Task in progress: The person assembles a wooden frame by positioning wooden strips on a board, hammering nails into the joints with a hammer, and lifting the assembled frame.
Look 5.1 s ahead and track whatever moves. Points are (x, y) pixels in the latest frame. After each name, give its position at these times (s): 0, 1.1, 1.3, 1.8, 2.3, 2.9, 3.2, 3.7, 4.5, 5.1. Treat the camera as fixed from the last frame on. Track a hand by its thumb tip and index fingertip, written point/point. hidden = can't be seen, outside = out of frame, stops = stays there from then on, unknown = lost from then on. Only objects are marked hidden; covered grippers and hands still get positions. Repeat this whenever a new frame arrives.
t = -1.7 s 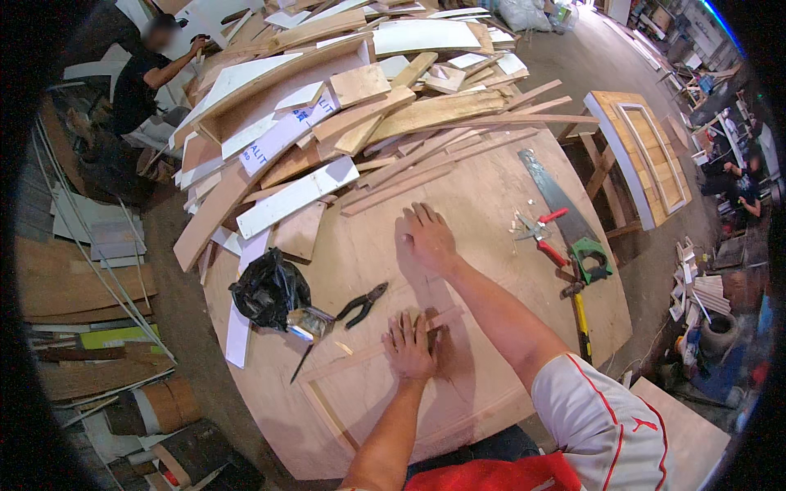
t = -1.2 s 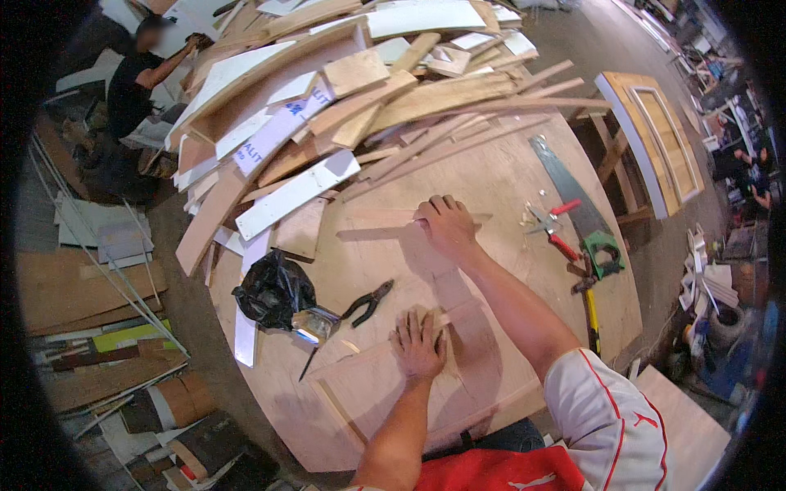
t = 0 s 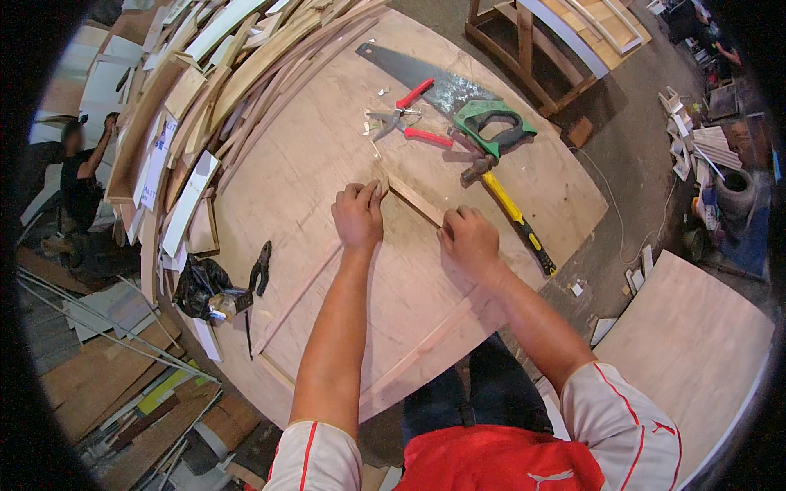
short wooden strip: (419, 204) (450, 229) (454, 230) (448, 229) (453, 233) (443, 225) (443, 226) (445, 227) (444, 229) (437, 224)
long wooden strip: (312, 277) (323, 262) (323, 262) (323, 262) (323, 262) hidden hidden hidden hidden hidden
left hand: (377, 193)/(375, 183) (471, 264)/(480, 247) (468, 264)/(478, 248) (472, 266)/(476, 251) (431, 216)/(423, 193) (386, 192)/(390, 168) (388, 192)/(391, 169) (395, 190)/(390, 172) (395, 189)/(390, 173) (388, 182)/(386, 171)
right hand: (443, 234)/(450, 227) (479, 284)/(500, 264) (478, 285)/(498, 266) (478, 285)/(496, 267) (482, 286)/(499, 268) (479, 287)/(497, 268) (481, 288)/(497, 271) (480, 287)/(498, 273) (479, 287)/(497, 276) (485, 286)/(504, 275)

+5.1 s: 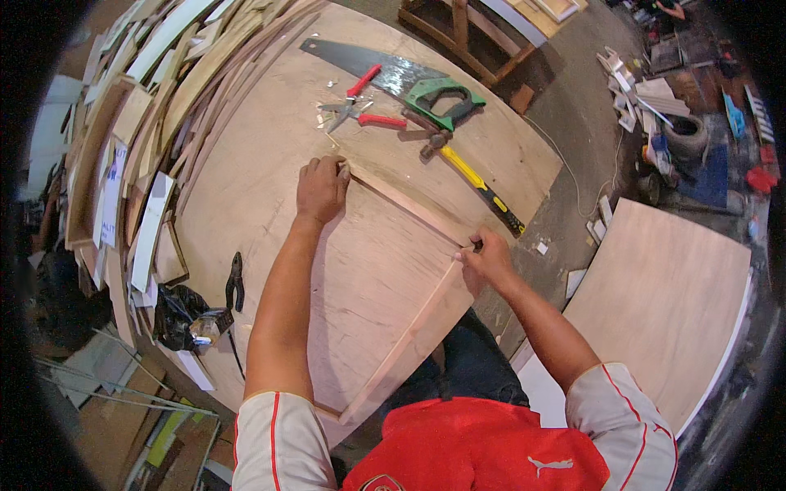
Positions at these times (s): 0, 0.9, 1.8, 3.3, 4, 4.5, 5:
short wooden strip: (403, 203) (404, 204) (412, 209) (419, 211) stops
small metal nail: hidden hidden hidden hidden hidden (179, 277) (284, 222)
left hand: (348, 171)/(343, 161) (349, 197)/(338, 187) (364, 189)/(345, 182) (209, 324)/(207, 327) (203, 327)/(199, 331) (202, 349)/(198, 352) (307, 269)/(291, 268)
right hand: (458, 256)/(474, 243) (378, 189)/(378, 179) (382, 192)/(382, 181) (193, 297)/(193, 294) (188, 298)/(188, 296) (181, 282)/(184, 276) (278, 218)/(281, 211)

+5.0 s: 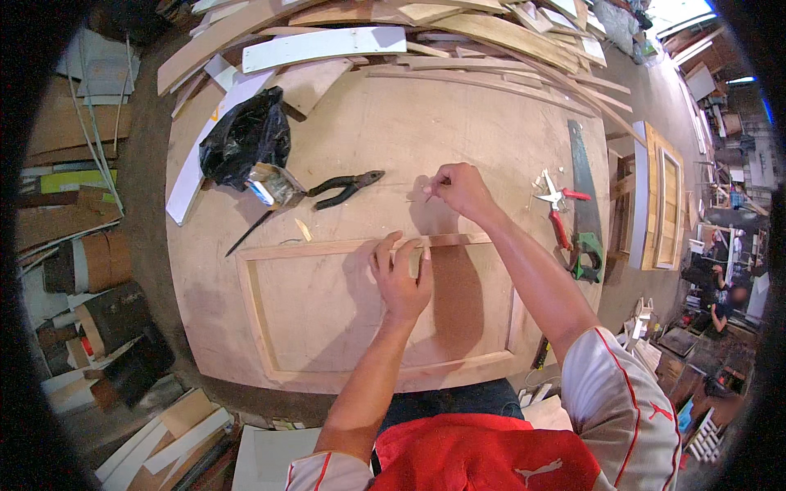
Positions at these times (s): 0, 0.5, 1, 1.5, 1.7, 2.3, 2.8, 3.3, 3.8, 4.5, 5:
small metal nail: (429, 196) (466, 186) (524, 200) (511, 227) (512, 227) (508, 228) hidden hidden hidden hidden hidden
left hand: (424, 255)/(416, 242) (493, 268)/(490, 251) (515, 259)/(499, 231) (506, 261)/(487, 228) (506, 263)/(485, 231) stops
right hand: (431, 189)/(435, 186) (469, 188)/(474, 188) (523, 204)/(523, 203) (518, 230)/(515, 224) (519, 231)/(514, 225) (519, 231)/(513, 225) (512, 234)/(502, 227) (507, 235)/(500, 230) (515, 234)/(510, 232) (531, 216)/(531, 209) (544, 220)/(552, 217)

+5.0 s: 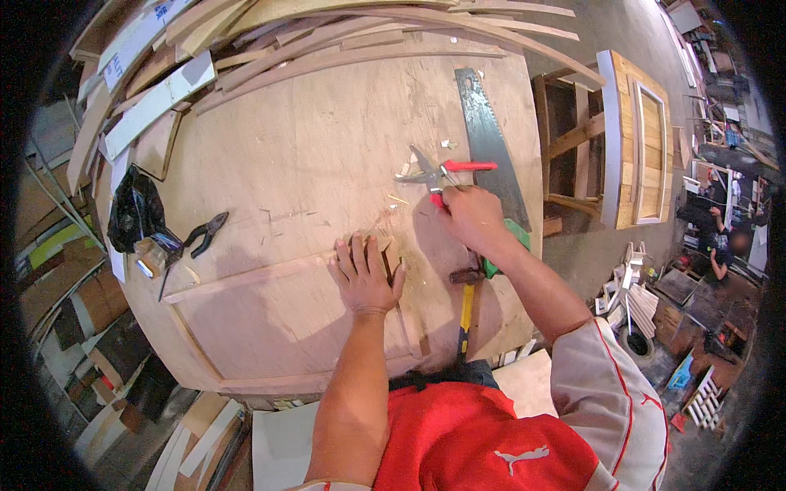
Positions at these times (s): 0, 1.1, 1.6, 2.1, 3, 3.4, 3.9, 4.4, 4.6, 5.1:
red-handled shears: (440, 177) (303, 115) stops
green-handled hand saw: (494, 166) (493, 171) (410, 28) outside outside hidden hidden hidden hidden hidden
yellow-handled hammer: (467, 313) (467, 313) (467, 313) (467, 313) (467, 313) (467, 313) (474, 278) (476, 266) stops
brown sharpening stone: hidden (472, 254) (472, 254) (472, 254) (472, 254) (472, 254) (449, 218) (428, 163) (422, 140) (422, 140)
right hand: (437, 210)/(452, 202) (514, 235)/(529, 226) (501, 77)/(523, 61) outside (405, 176)/(396, 166) (467, 257)/(481, 244) (465, 275)/(478, 271) (434, 178)/(433, 160) (423, 206)/(417, 192) (385, 233)/(382, 228)

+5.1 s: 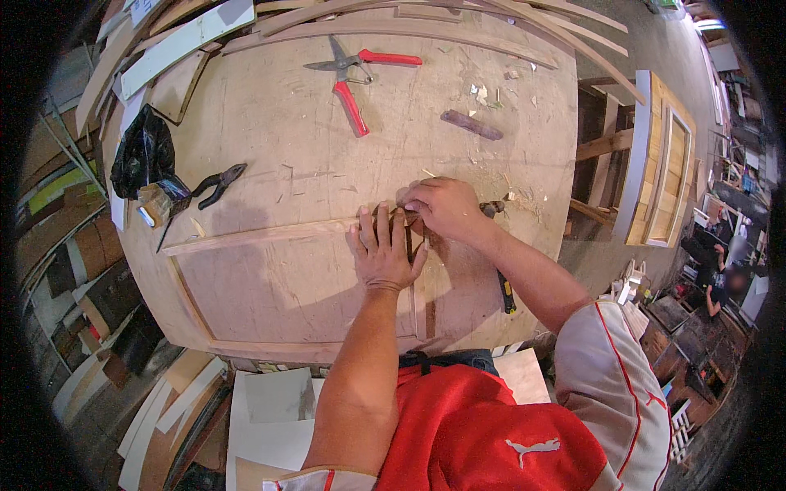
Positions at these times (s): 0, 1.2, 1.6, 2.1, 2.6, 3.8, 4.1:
right hand: (412, 207)/(409, 201) (418, 203)/(412, 193) (423, 204)/(417, 195) (423, 206)/(420, 194) (419, 201)/(427, 194) (428, 203)/(432, 190) (419, 197)/(423, 190)

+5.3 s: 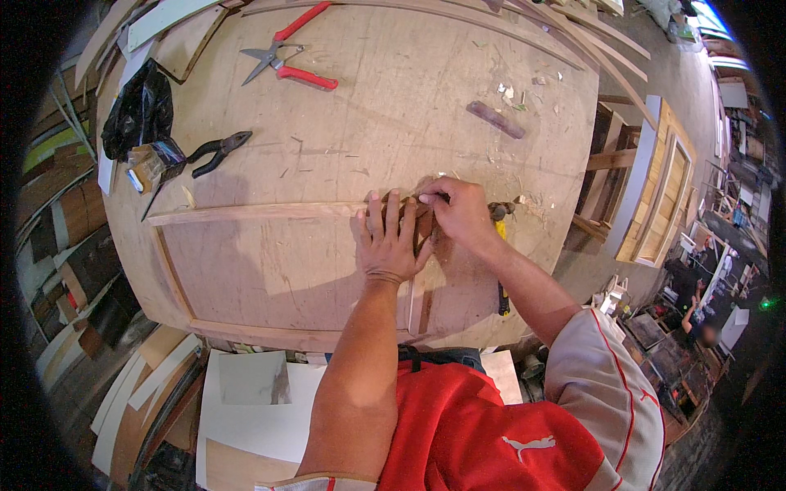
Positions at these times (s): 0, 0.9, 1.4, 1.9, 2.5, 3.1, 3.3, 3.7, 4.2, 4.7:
yellow-handled hammer: (502, 253) (502, 253) (502, 253) (514, 226) (487, 179) (488, 172) (488, 180) (487, 185) stops
right hand: (424, 197)/(424, 190) (426, 198)/(423, 190) (445, 209)/(454, 199) (510, 239)/(518, 225) (485, 190)/(473, 164) (486, 186)/(471, 159) (485, 190)/(469, 164) (486, 194)/(471, 166) (487, 192)/(472, 165) (482, 198)/(473, 170)

